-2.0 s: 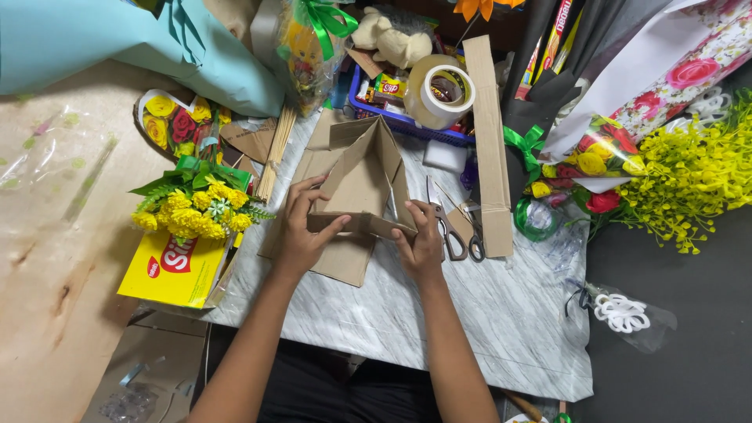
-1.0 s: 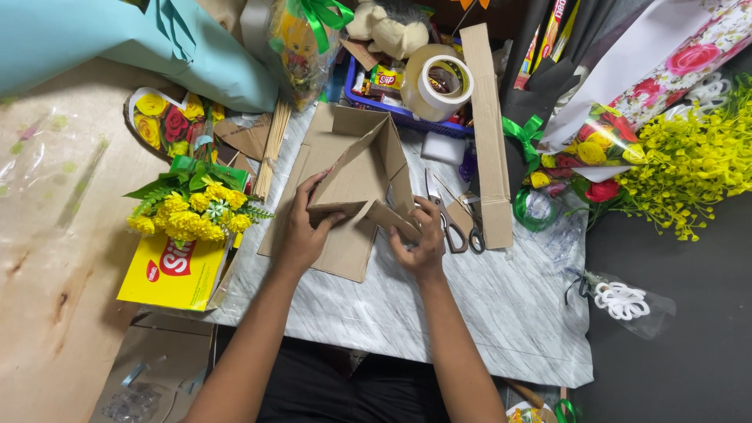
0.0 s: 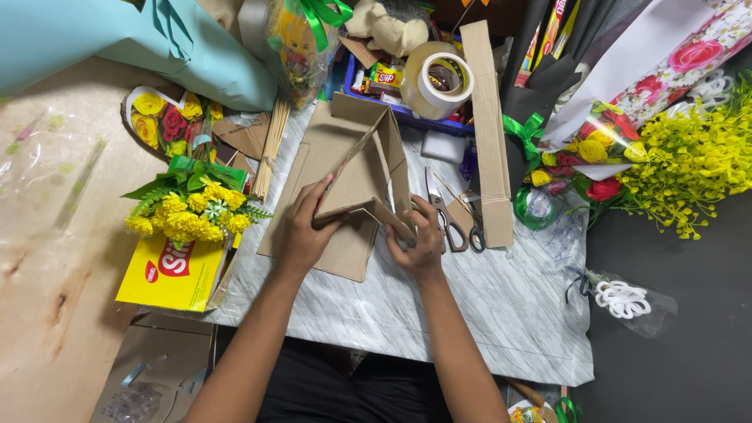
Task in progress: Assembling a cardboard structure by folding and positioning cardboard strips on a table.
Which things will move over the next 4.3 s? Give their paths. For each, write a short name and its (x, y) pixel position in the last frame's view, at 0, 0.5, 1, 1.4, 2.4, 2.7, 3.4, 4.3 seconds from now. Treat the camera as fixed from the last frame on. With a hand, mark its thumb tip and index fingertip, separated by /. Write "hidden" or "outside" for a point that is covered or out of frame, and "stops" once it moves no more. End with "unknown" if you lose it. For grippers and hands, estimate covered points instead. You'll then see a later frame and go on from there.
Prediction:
left hand: (347, 216)/(331, 172) (337, 215)/(328, 179) (337, 210)/(325, 184) (334, 209)/(325, 187) (343, 227)/(339, 188) (359, 235)/(344, 193) (345, 229)/(343, 189) (342, 228)/(343, 185)

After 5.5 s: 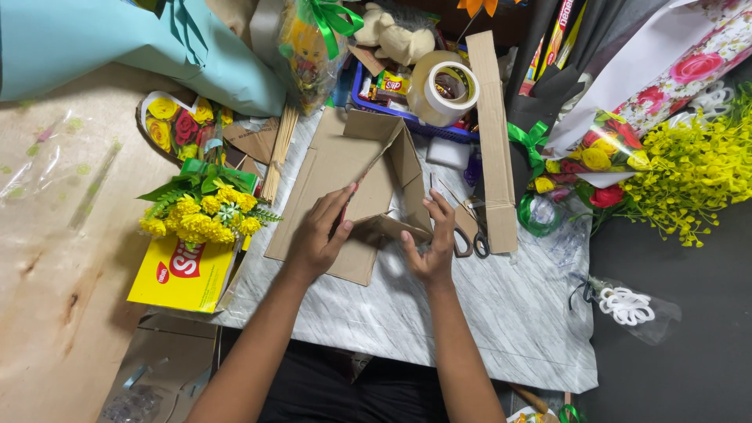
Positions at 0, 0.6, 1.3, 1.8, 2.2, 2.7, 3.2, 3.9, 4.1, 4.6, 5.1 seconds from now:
folded cardboard strip frame: (383, 180) (385, 177) (387, 173) (388, 170) (387, 165) (394, 167) (391, 170) (389, 176) stops
left hand: (349, 222)/(355, 187) (351, 225)/(360, 208) (389, 214)/(395, 202) (388, 210)/(391, 202) (381, 210)/(387, 200) (382, 173)/(390, 152) (382, 110)/(390, 96) (364, 132)/(372, 141) (377, 143)/(377, 134) (377, 148)/(379, 143) (378, 142)/(372, 144)
right hand: (403, 229)/(423, 201) (395, 225)/(405, 223) (399, 220)/(409, 221) (405, 220)/(415, 206) (398, 214)/(391, 198) (396, 216)/(386, 205) stops

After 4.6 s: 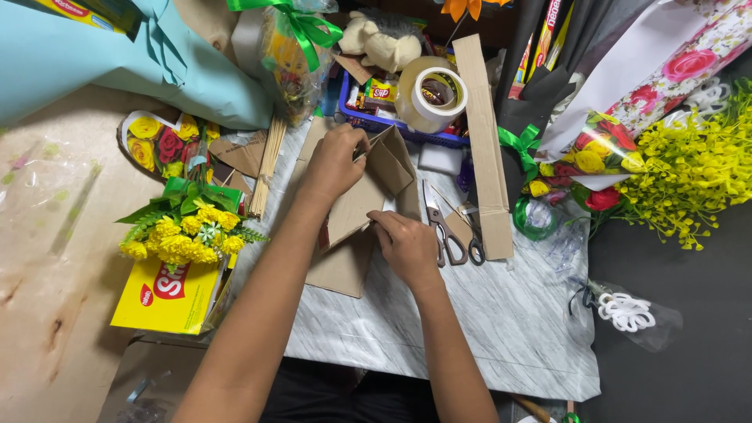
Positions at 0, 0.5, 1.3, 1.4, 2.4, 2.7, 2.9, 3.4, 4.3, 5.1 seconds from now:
folded cardboard strip frame: (372, 186) (373, 187) (370, 187) (371, 187) (373, 180) (368, 187) (372, 186) (375, 193) (386, 188) (412, 178)
left hand: (363, 157)/(365, 152) (364, 150)/(359, 152) (348, 167)/(370, 155) (348, 167)/(368, 156) (338, 155)/(328, 106) (339, 185)/(302, 135) (334, 191)/(310, 142) (341, 205)/(301, 164) (346, 208)/(320, 199) (376, 234)/(363, 198)
right hand: (379, 223)/(369, 214) (378, 224)/(368, 216) (380, 224)/(371, 213) (381, 222)/(372, 212) (353, 236)/(386, 192) (358, 235)/(394, 192) (359, 236)/(399, 193) (371, 237)/(416, 197) (421, 213)/(454, 196) (401, 218)/(401, 194)

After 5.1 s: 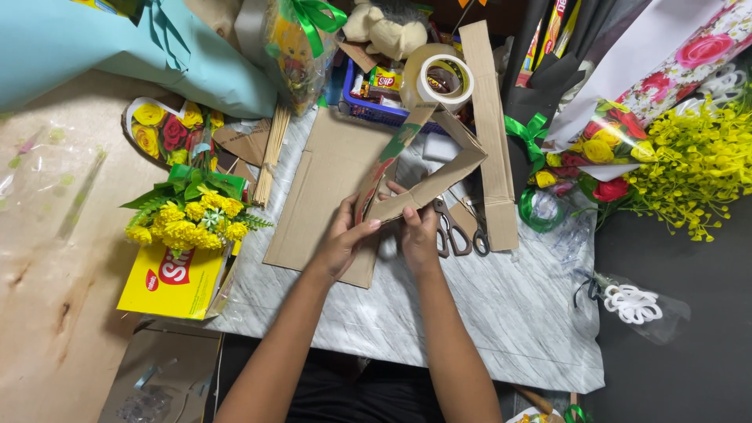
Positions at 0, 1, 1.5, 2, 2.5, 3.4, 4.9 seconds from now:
folded cardboard strip frame: (416, 167) (398, 161) (374, 178) (375, 175) (381, 177) (373, 176) (405, 166)
left hand: (379, 223)/(366, 188) (377, 225)/(360, 194) (369, 228)/(352, 196) (379, 230)/(353, 199) (381, 235)/(356, 200) (380, 228)/(352, 197) (362, 209)/(369, 194)
right hand: (404, 208)/(405, 183) (381, 212)/(387, 191) (363, 241)/(364, 225) (374, 232)/(364, 220) (378, 227)/(364, 216) (396, 215)/(440, 192) (363, 241)/(379, 198)

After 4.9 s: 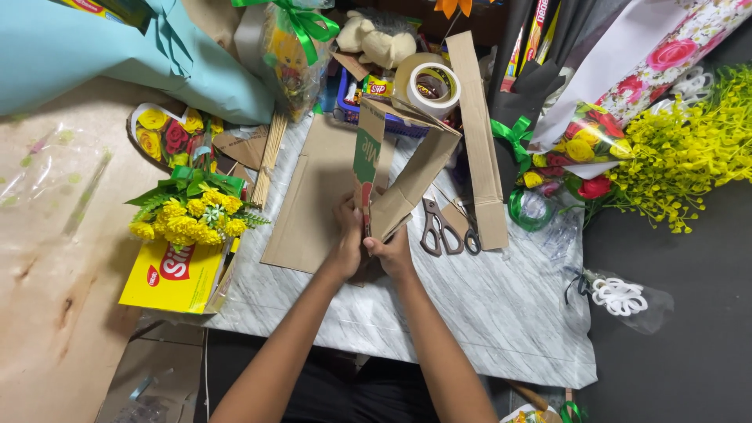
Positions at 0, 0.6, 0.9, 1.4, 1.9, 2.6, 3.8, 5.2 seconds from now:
folded cardboard strip frame: (397, 165) (398, 167) (396, 160) (391, 161) (390, 162) (372, 172) stops
left hand: (356, 204)/(363, 193) (378, 139)/(393, 109) (370, 111)/(379, 88) (374, 105)/(373, 94) (340, 109)/(344, 95) (336, 120)/(338, 111) (332, 129)/(317, 105) (317, 143)/(316, 138)
right hand: (358, 237)/(373, 197) (349, 243)/(362, 214) (371, 231)/(363, 208) (359, 239)/(357, 211) (385, 236)/(371, 211) (367, 244)/(361, 218) (384, 251)/(393, 196) (389, 248)/(401, 195)

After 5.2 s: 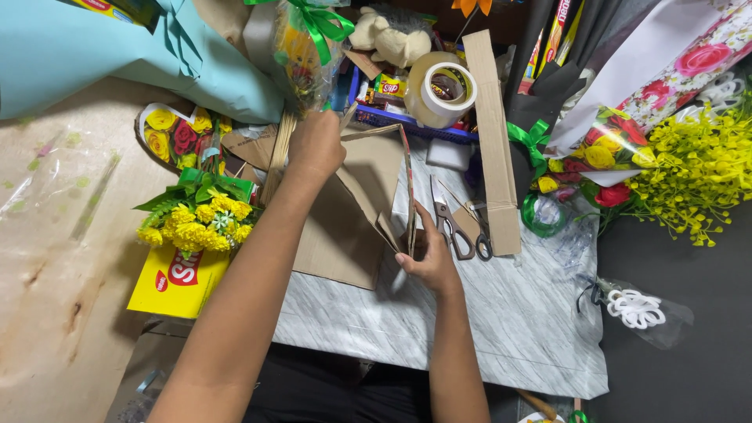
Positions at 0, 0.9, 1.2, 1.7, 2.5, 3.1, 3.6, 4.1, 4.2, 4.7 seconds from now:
folded cardboard strip frame: (383, 180) (386, 176) (386, 176) (395, 176) (395, 176) (396, 177) (406, 179) (426, 167) (412, 167) (391, 168)
left hand: (330, 145)/(329, 140) (333, 155)/(330, 153) (337, 147)/(332, 144) (336, 149)/(332, 143) (348, 151)/(347, 122) (377, 110)/(357, 111) (384, 149)/(380, 147) (409, 133)/(357, 95) (395, 150)/(363, 100) (354, 137)/(357, 134)
right hand: (402, 255)/(415, 200) (407, 249)/(421, 194) (406, 250)/(418, 196) (415, 249)/(431, 201) (414, 251)/(425, 196) (414, 248)/(426, 195) (418, 245)/(433, 195) (411, 235)/(436, 193) (402, 240)/(436, 194) (380, 239)/(430, 188)

